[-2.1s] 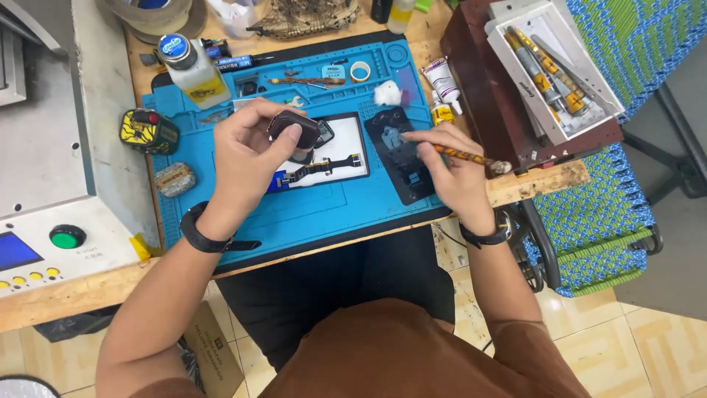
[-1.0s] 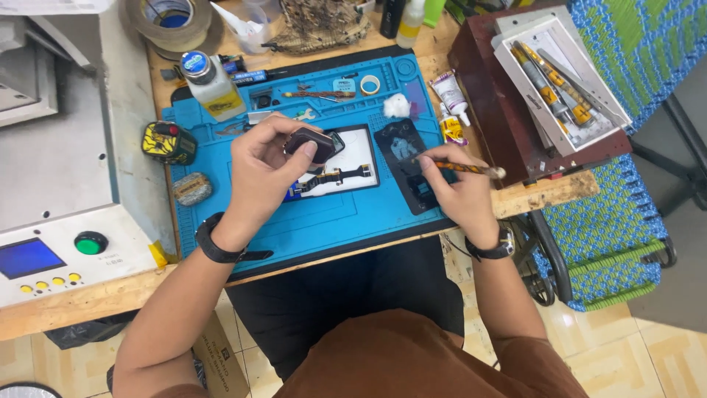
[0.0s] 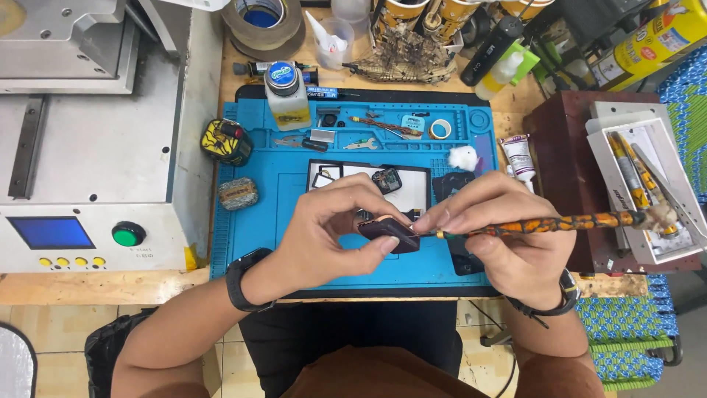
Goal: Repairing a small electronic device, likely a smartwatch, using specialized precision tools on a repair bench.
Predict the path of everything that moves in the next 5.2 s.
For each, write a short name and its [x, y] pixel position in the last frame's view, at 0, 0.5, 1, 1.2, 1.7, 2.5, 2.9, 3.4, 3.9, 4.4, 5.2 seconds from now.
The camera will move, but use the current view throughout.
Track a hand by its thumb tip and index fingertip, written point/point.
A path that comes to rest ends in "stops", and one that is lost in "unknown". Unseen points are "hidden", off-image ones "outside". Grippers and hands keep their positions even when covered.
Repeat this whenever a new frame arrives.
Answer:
dark smartwatch body: [389, 233] [388, 228] [387, 226] [387, 224] [388, 219] [384, 216] [387, 220] [387, 220] [386, 217] [384, 214] [385, 198]
orange and black patterned precision knife: [536, 226] [534, 230] [531, 227] [529, 227] [541, 221] [460, 226] [461, 224] [459, 226] [456, 222] [451, 218] [450, 205]
left hand: [396, 242]/[403, 220] [395, 234]/[397, 213] [394, 230]/[397, 212] [394, 229]/[397, 210] [392, 223]/[398, 205] [391, 223]/[395, 200] [397, 227]/[397, 203] [398, 227]/[396, 204] [396, 223]/[394, 201] [394, 220]/[397, 198] [394, 209]/[399, 183]
right hand: [476, 239]/[449, 226] [459, 239]/[441, 224] [458, 232]/[438, 222] [458, 233]/[438, 220] [473, 217]/[449, 209] [407, 223]/[423, 203] [408, 225]/[424, 204] [407, 223]/[421, 205] [408, 222]/[419, 201] [405, 216]/[412, 189] [408, 199]/[411, 176]

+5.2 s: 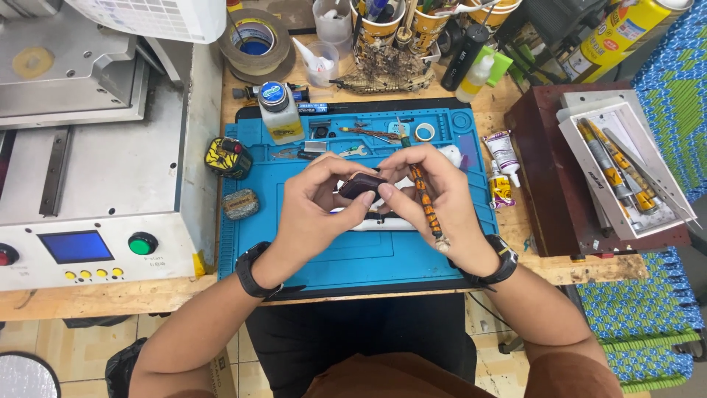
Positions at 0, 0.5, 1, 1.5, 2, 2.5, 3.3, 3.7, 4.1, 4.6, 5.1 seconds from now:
dark smartwatch body: [362, 187] [362, 177] [364, 170] [375, 163] [374, 164] [372, 164] [374, 164] [379, 164] [380, 161] [375, 157] [373, 154]
orange and black patterned precision knife: [421, 188] [425, 182] [427, 177] [434, 169] [432, 169] [429, 168] [432, 169] [438, 169] [435, 163] [432, 159] [429, 160]
left hand: [371, 196]/[374, 173] [371, 190]/[371, 161] [373, 189]/[371, 159] [331, 146]/[353, 145] [332, 150]/[348, 152] [338, 154]/[348, 149] [340, 156]/[348, 149] [322, 149]/[332, 147] outside [430, 317]/[474, 314] [464, 316]/[499, 323]
right hand: [383, 185]/[384, 165] [382, 174]/[382, 155] [384, 168]/[383, 150] [395, 158]/[393, 140] [394, 159]/[393, 142] [392, 161]/[391, 144] [394, 161]/[393, 143] [400, 158]/[399, 140] [400, 159]/[399, 142] [394, 151]/[393, 134] [389, 149]/[392, 133]

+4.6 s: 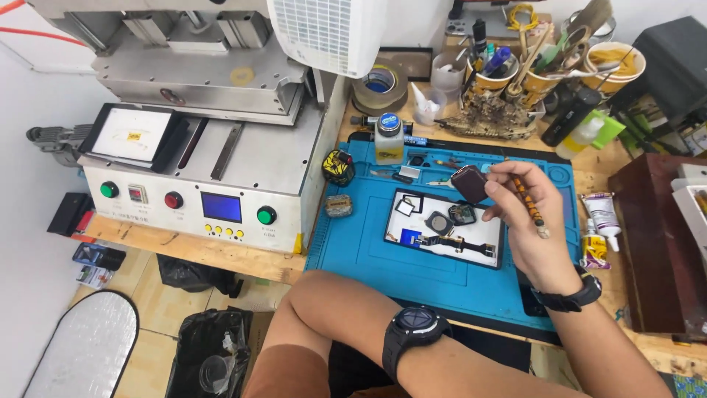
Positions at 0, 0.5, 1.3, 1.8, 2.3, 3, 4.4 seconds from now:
left hand: [505, 314]/[549, 322] [539, 316]/[573, 327] [429, 164]/[433, 145] [478, 350]/[537, 370] outside [509, 254]/[529, 263] [469, 190]/[473, 175]

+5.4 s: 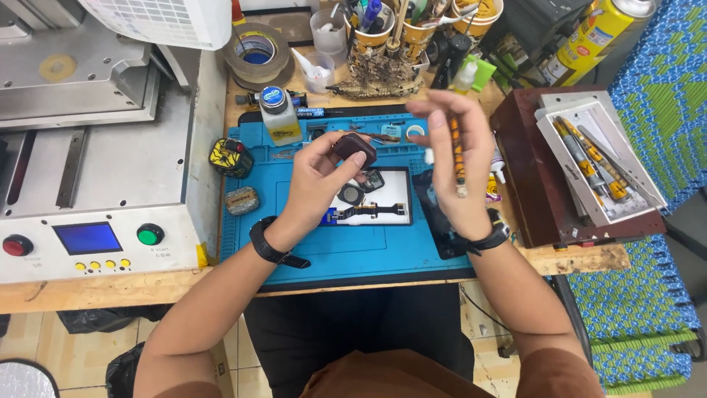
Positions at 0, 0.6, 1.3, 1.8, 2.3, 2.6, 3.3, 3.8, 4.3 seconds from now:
dark smartwatch body: [353, 149] [361, 155] [362, 158] [365, 166] [355, 168] [358, 173] [362, 177] stops
orange and black patterned precision knife: [456, 146] [495, 241] [478, 237] [486, 230] [500, 135] [468, 169] [463, 183] [469, 186] [470, 186]
left hand: [365, 154]/[367, 137] [368, 161]/[371, 150] [368, 165]/[371, 155] [374, 174]/[379, 156] [364, 179]/[370, 158] [368, 182]/[373, 159] [372, 189]/[375, 167] stops
right hand: [442, 111]/[429, 95] [469, 224]/[464, 218] [451, 222]/[450, 214] [458, 212]/[456, 208] [496, 137]/[450, 142] [457, 174]/[426, 170] [438, 183]/[418, 181] stops

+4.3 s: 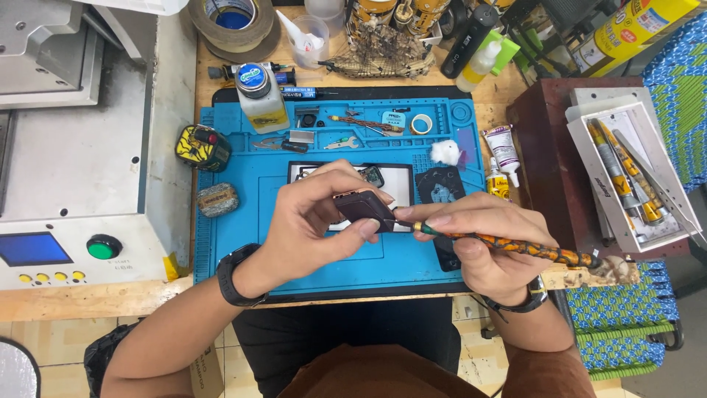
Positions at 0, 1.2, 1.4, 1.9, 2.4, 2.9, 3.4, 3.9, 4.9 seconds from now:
dark smartwatch body: [365, 210] [373, 203] [375, 204] [375, 204] [376, 206] [372, 194] [339, 167] [356, 170] [359, 177]
orange and black patterned precision knife: [510, 245] [447, 225] [450, 222] [446, 219] [447, 219] [442, 210] [413, 175] [424, 186] [432, 193]
left hand: [379, 226]/[382, 199] [378, 212]/[381, 183] [383, 216]/[389, 188] [384, 215]/[388, 185] [385, 213]/[390, 185] [384, 203]/[387, 174] [354, 173]/[356, 147] [370, 179]/[368, 152] [375, 188]/[373, 159]
right hand: [463, 240]/[434, 226] [403, 221]/[413, 194] [412, 209]/[416, 193] [408, 207]/[411, 193] [410, 204]/[414, 192] [402, 193]/[406, 180] [372, 165]/[374, 144] [387, 174]/[387, 155] [393, 181]/[393, 162]

